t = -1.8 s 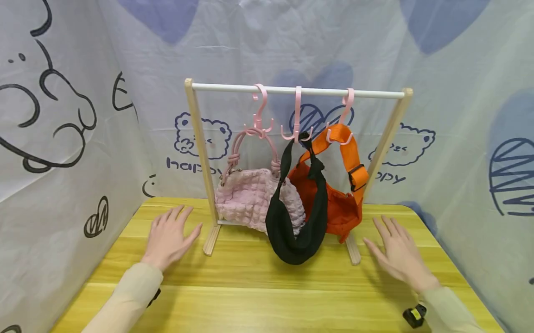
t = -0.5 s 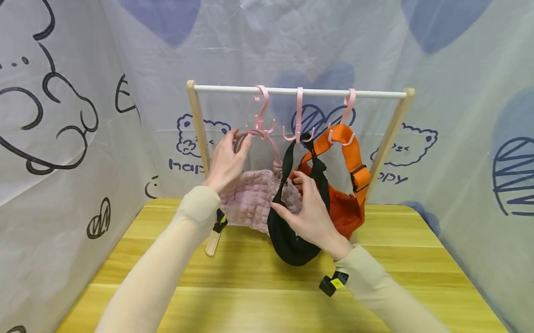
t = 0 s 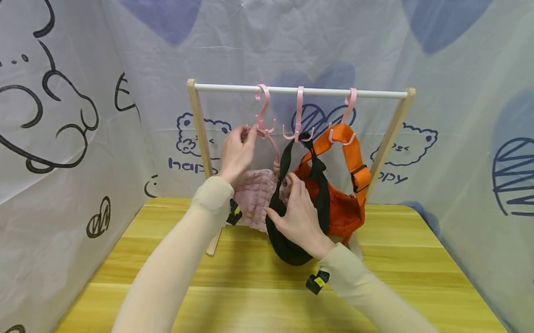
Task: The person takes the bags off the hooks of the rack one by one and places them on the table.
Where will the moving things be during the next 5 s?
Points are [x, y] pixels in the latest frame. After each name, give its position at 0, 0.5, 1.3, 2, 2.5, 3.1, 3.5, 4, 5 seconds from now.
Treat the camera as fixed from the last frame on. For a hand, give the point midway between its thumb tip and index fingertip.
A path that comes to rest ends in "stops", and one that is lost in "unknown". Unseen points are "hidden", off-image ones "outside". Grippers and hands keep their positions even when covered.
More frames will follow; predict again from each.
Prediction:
pink quilted handbag: [255, 199] [253, 202] [249, 233] [260, 224] [259, 225] [257, 225] [257, 225] [253, 223] [248, 215]
black sling bag: [292, 242] [297, 236] [307, 224] [303, 209] [305, 219] stops
orange waist bag: [340, 208] [338, 203] [336, 186] [347, 186] stops
left hand: [253, 130] [244, 135] [241, 136] [247, 139] [244, 136] [244, 136] [242, 135] [241, 134] [243, 130]
right hand: [275, 190] [286, 193] [298, 189] [292, 177] [277, 147] [260, 133] stops

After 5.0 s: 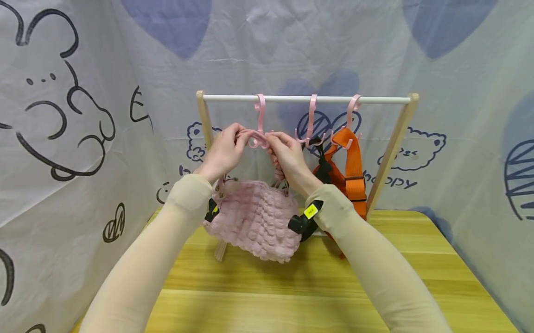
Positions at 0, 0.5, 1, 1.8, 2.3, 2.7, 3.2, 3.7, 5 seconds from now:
pink quilted handbag: [255, 219] [254, 220] [256, 223] [258, 224] [259, 226] [259, 226] [259, 223] [259, 222] [262, 231]
left hand: [250, 137] [249, 137] [249, 139] [248, 140] [248, 140] [248, 140] [249, 139] [250, 139] [245, 157]

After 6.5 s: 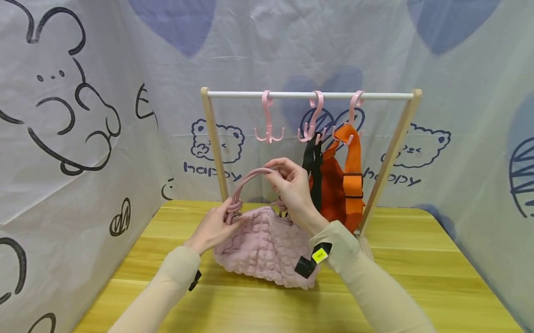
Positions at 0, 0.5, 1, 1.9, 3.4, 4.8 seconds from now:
pink quilted handbag: [264, 247] [262, 243] [260, 241] [252, 236] [237, 248] [204, 291]
left hand: [244, 208] [238, 206] [229, 195] [218, 184] [200, 191] [183, 232]
right hand: [264, 170] [270, 174] [275, 179] [275, 199] [270, 226] [242, 251]

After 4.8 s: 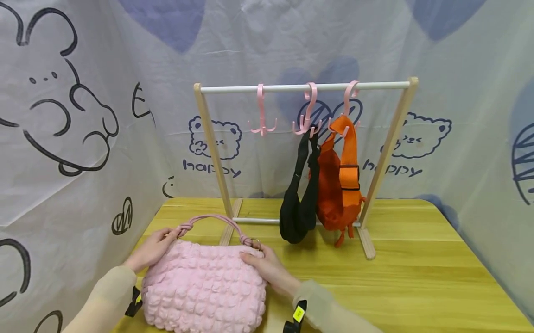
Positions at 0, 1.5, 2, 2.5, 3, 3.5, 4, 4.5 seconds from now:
left hand: [183, 229] [176, 257] [178, 253] [174, 251] [171, 249] [167, 244] [187, 223] [233, 203]
right hand: [242, 246] [253, 261] [245, 267] [243, 263] [242, 261] [244, 256] [255, 236] [283, 215]

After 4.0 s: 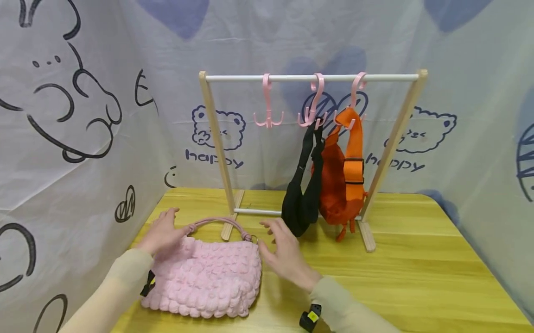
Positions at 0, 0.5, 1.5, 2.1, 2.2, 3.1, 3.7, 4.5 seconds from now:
black sling bag: [300, 209] [300, 209] [298, 211] [289, 212] [287, 212] [275, 209] [293, 212] [293, 220]
left hand: [189, 214] [236, 194] [292, 186] [281, 191] [278, 190] [262, 182] [265, 183] [268, 188]
right hand: [257, 228] [286, 207] [302, 215] [291, 223] [289, 224] [274, 233] [273, 236] [311, 185]

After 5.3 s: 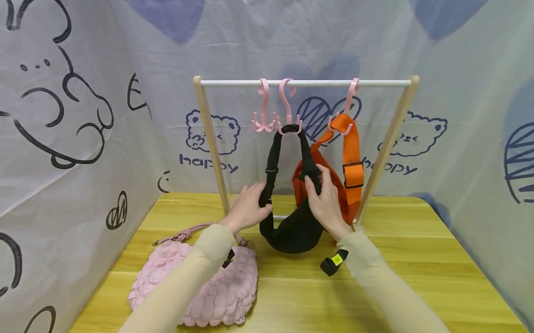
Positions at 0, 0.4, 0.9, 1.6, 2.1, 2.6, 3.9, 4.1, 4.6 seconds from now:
black sling bag: [294, 232] [293, 229] [294, 227] [298, 221] [304, 225] [304, 221] [299, 218] [297, 217] [291, 211]
left hand: [269, 193] [276, 181] [285, 150] [290, 134] [289, 131] [289, 128] [286, 127] stops
right hand: [304, 172] [307, 176] [309, 178] [306, 174] [306, 140] [306, 122] stops

